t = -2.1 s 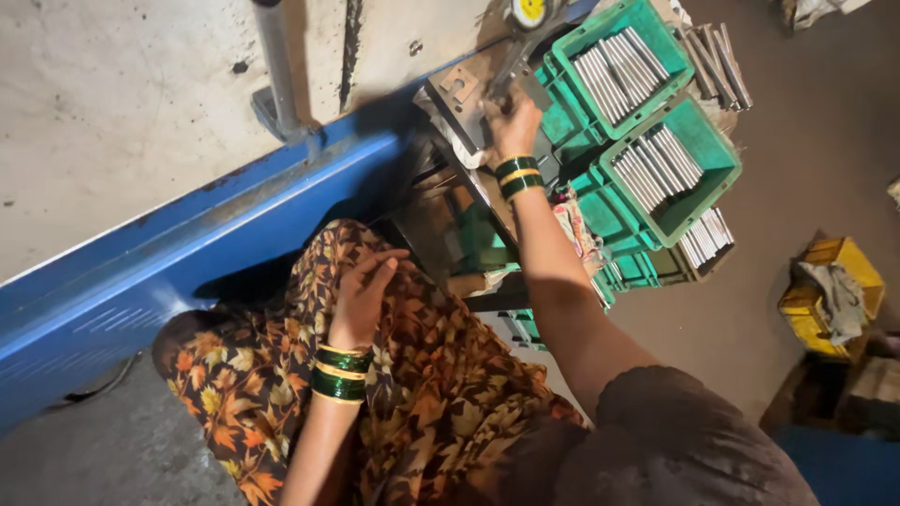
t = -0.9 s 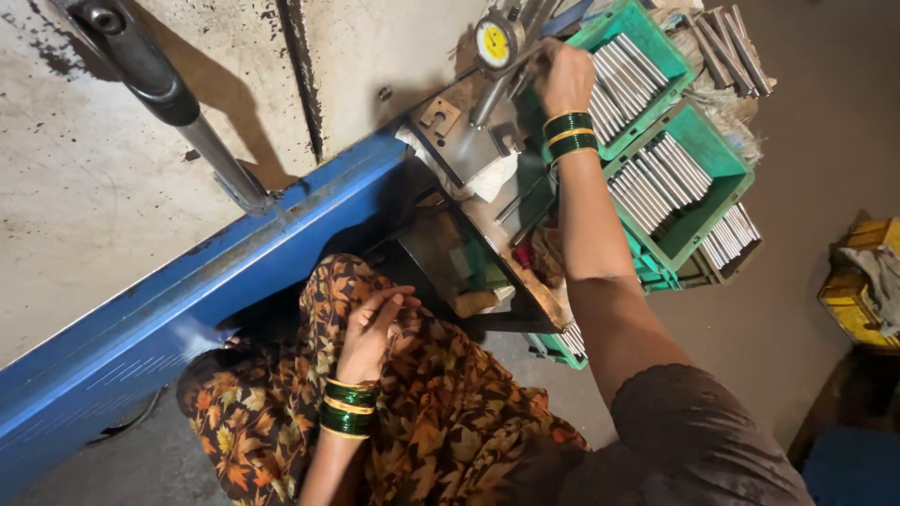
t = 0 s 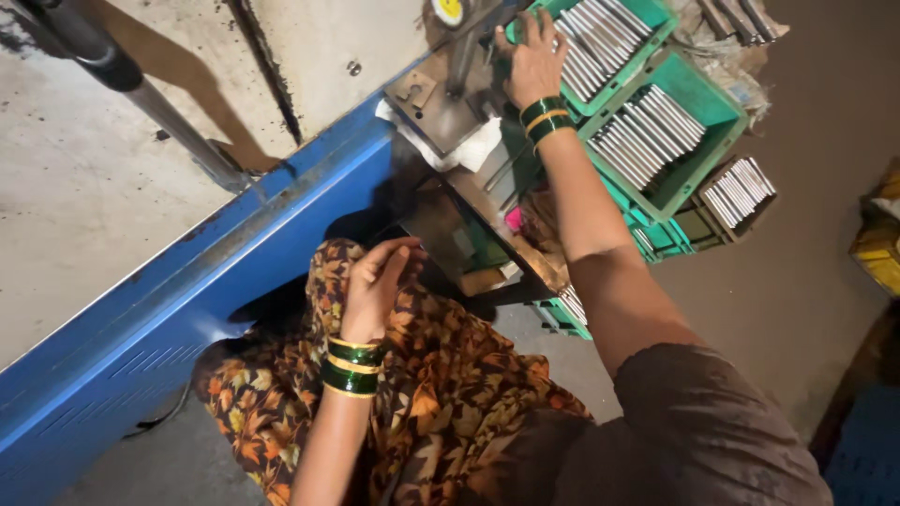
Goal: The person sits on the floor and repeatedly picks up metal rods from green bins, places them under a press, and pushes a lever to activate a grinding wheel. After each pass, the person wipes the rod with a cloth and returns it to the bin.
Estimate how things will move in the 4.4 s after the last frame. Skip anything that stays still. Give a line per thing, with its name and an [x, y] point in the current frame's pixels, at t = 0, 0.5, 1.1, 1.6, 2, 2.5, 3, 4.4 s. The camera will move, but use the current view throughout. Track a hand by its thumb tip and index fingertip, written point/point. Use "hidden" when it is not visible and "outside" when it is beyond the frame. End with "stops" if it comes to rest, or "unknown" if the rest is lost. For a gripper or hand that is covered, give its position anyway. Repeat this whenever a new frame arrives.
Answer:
white sliding machine door with handle: [120, 162] [120, 162] [16, 160] outside outside outside outside outside
steel rod: [499, 171] [496, 183] [475, 155] [338, 160] [230, 155] [125, 194] outside outside
left hand: [405, 249]/[418, 241] [468, 273]/[481, 268] [203, 115]/[204, 112] [142, 162]/[162, 189] outside outside outside outside
right hand: [513, 76]/[493, 31] [523, 182]/[504, 172] [483, 159]/[487, 150] [345, 164]/[334, 169] [217, 162]/[208, 161] [83, 195]/[62, 195] outside outside

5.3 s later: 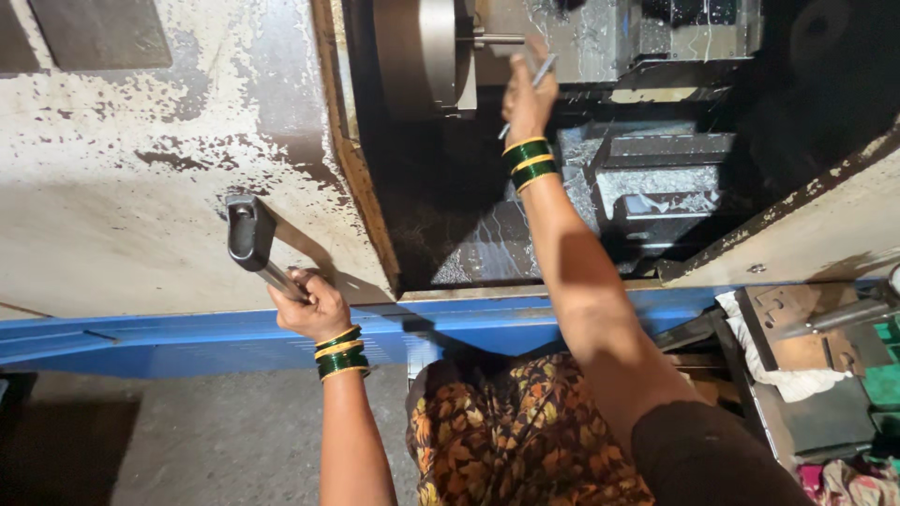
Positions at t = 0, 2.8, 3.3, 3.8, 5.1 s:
white sliding machine door with handle: [176, 169] [554, 188] [589, 180] [684, 267] [684, 267]
shiny steel rod: [529, 94] hidden hidden hidden [799, 468]
pink and cream patterned cloth: [851, 486] [851, 486] [851, 486] [851, 486] [870, 504]
left hand: [294, 271]/[297, 272] [683, 283]/[667, 282] [680, 295]/[660, 258] [720, 381]/[705, 322] outside

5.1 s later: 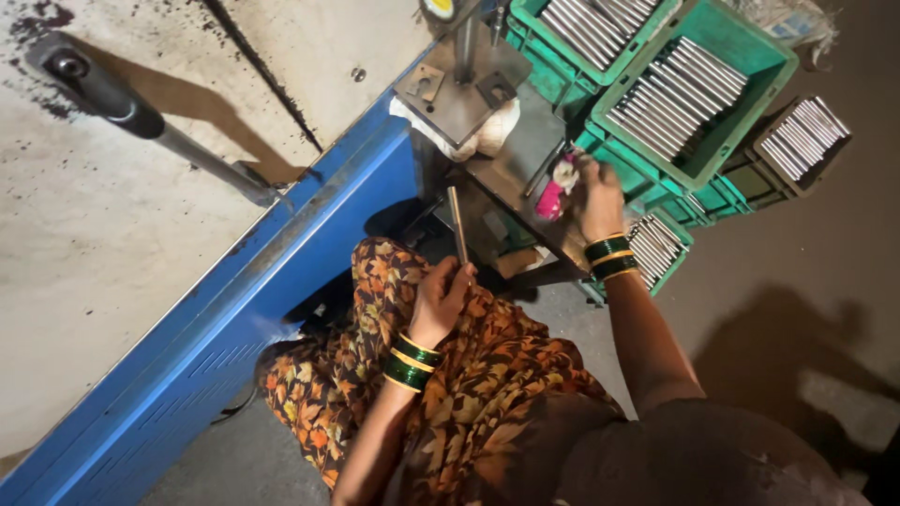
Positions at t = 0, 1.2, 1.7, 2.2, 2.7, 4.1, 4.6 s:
shiny steel rod: [458, 229] [423, 232] [399, 212] [385, 276] [383, 280] [444, 194] [471, 100]
pink and cream patterned cloth: [565, 186] [475, 173] [402, 245] [409, 283] [410, 275] [572, 204] [572, 204]
left hand: [470, 266]/[471, 276] [435, 279]/[439, 276] [431, 291]/[425, 274] [376, 273]/[387, 257] [358, 277]/[380, 273] [456, 266]/[442, 236] [478, 283]/[485, 276]
right hand: [581, 180]/[580, 159] [495, 143]/[478, 115] [407, 242]/[400, 208] [407, 296]/[397, 273] [409, 295]/[389, 266] [450, 196]/[446, 185] [457, 120]/[467, 110]

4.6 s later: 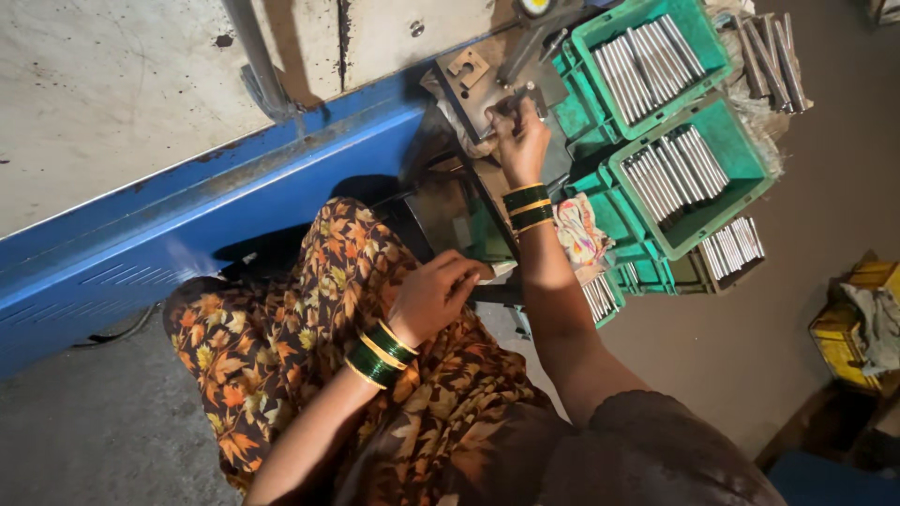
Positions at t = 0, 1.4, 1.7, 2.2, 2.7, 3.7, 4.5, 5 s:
shiny steel rod: [512, 100] [510, 60] [508, 56] [508, 55] [506, 54] [522, 120] [555, 115] [444, 216]
dark notched metal gauge plate: [534, 101] hidden hidden hidden hidden [529, 103] [525, 136] [410, 235]
left hand: [476, 277]/[482, 273] [464, 269]/[466, 259] [462, 269]/[464, 260] [459, 269]/[462, 260] [457, 270]/[461, 260] [465, 281]/[467, 269] [462, 285]/[463, 272] [402, 241]/[413, 228]
right hand: [492, 113]/[504, 107] [485, 72]/[502, 64] [484, 68]/[501, 65] [484, 67]/[500, 65] [485, 67]/[496, 64] [495, 125]/[510, 119] [539, 96]/[531, 114] [427, 238]/[434, 243]

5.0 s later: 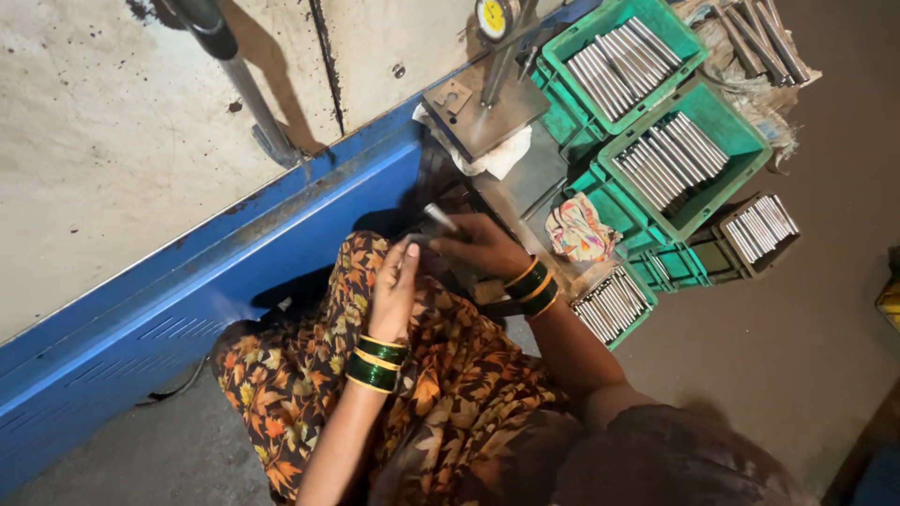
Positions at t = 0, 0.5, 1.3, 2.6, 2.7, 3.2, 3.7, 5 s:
shiny steel rod: [447, 224] [391, 255] [405, 262] [438, 124] [440, 122] [441, 143] [402, 219] [368, 280]
dark notched metal gauge plate: [422, 249] [391, 260] [388, 264] [529, 102] stops
brownish notched metal gauge plate: [451, 97] hidden hidden [452, 97] [453, 97] [454, 135] [380, 246] [367, 273]
left hand: [412, 252]/[422, 240] [368, 255]/[378, 249] [362, 249]/[382, 255] [411, 254]/[425, 254] [407, 256]/[421, 254] [407, 256]/[422, 255] [360, 245]/[373, 246] [346, 244]/[373, 266]
right hand: [435, 246]/[442, 251] [408, 262]/[405, 242] [395, 281]/[403, 257] [434, 132]/[452, 97] [432, 130]/[454, 90] [454, 148]/[456, 125] [395, 244]/[400, 237] [390, 280]/[382, 264]

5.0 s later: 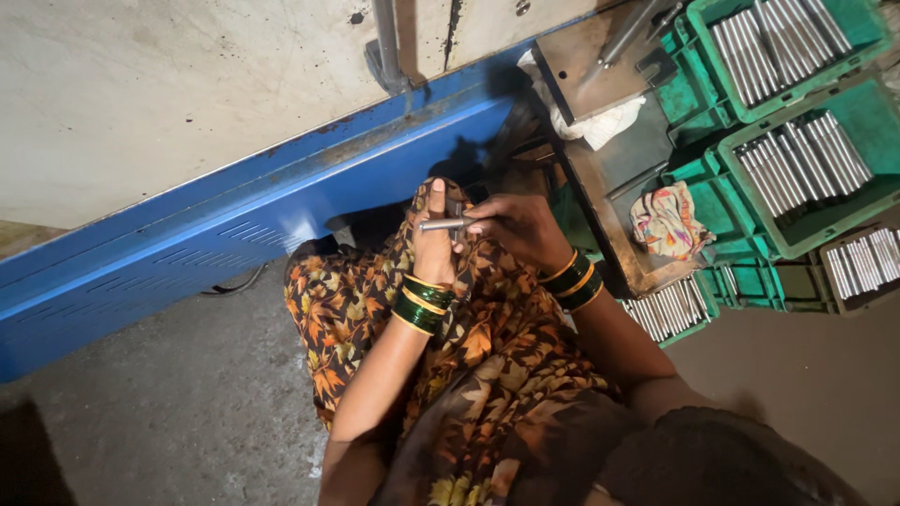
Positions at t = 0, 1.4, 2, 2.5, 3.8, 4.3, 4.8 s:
shiny steel rod: [453, 224] [506, 190] [596, 86] [513, 172] [534, 163] [733, 61] [807, 32]
brownish notched metal gauge plate: [453, 216] [480, 213] [580, 46] stops
left hand: [436, 183]/[456, 210] [464, 187]/[472, 186] [473, 201]/[485, 198] [477, 192]/[490, 168] [508, 220]/[509, 194] [551, 258]/[562, 242] [547, 239]/[557, 226]
right hand: [474, 228]/[470, 210] [487, 202]/[492, 207] [582, 96]/[572, 86] [504, 179]/[502, 168] [527, 177]/[536, 179] [729, 79]/[744, 64] [797, 24]/[808, 10]

